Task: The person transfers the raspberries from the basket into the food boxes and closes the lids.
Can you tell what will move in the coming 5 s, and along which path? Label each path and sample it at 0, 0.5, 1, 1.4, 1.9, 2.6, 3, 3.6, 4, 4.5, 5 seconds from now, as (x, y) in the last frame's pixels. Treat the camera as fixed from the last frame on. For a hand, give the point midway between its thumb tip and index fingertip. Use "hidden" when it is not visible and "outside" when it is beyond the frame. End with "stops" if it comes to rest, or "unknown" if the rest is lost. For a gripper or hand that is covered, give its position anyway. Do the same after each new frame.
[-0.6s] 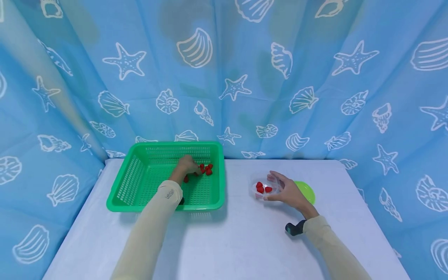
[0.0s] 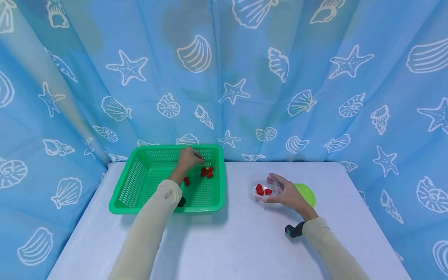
red raspberry: (202, 161) (212, 147) (229, 156) (244, 168) (254, 179) (258, 184) (261, 187) (260, 187) (254, 189) stops
left hand: (208, 159) (219, 145) (235, 154) (248, 164) (258, 175) (263, 181) (264, 183) (266, 183) (262, 174) (235, 154) (208, 151)

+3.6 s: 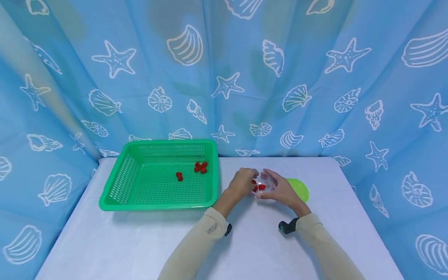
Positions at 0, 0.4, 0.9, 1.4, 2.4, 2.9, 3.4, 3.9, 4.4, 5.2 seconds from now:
red raspberry: (197, 164) (197, 164) (197, 164) (197, 164) (197, 164) (196, 164) (196, 166) (195, 154) (198, 144) (210, 152)
left hand: (260, 179) (256, 170) (228, 150) (201, 146) (199, 160) (202, 164) (204, 162) (201, 152) (205, 143) (217, 151)

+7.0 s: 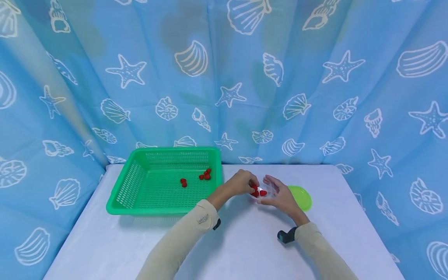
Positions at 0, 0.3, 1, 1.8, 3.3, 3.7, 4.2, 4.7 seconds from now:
left hand: (259, 187) (261, 190) (261, 192) (261, 188) (214, 153) (211, 162) (209, 167) (210, 169)

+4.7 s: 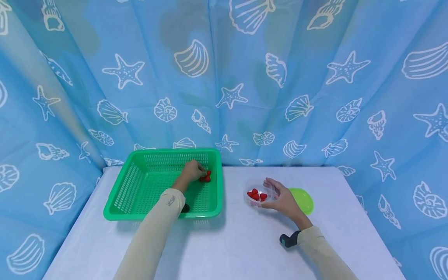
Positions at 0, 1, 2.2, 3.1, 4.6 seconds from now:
red raspberry: (205, 174) (207, 172) (212, 156) (226, 169) (257, 189)
left hand: (210, 172) (213, 171) (218, 155) (232, 169) (263, 188)

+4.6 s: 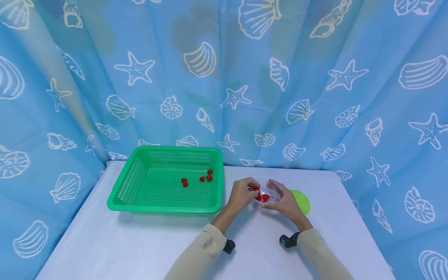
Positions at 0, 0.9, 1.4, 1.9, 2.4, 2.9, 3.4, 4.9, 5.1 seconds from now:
left hand: (262, 187) (265, 193) (266, 189) (257, 170) (223, 148) (211, 161) (206, 168) (214, 170) (214, 167)

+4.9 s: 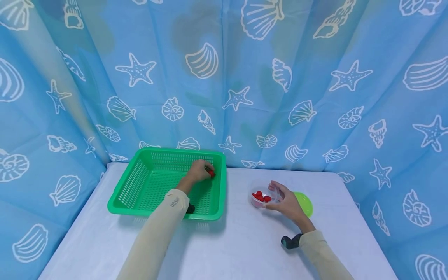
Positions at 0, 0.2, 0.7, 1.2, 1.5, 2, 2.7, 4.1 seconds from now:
red raspberry: (211, 173) (212, 169) (214, 158) (218, 153) (222, 157) (230, 165) (246, 179) (263, 193)
left hand: (216, 172) (215, 168) (218, 157) (223, 153) (225, 155) (234, 163) (249, 177) (267, 191)

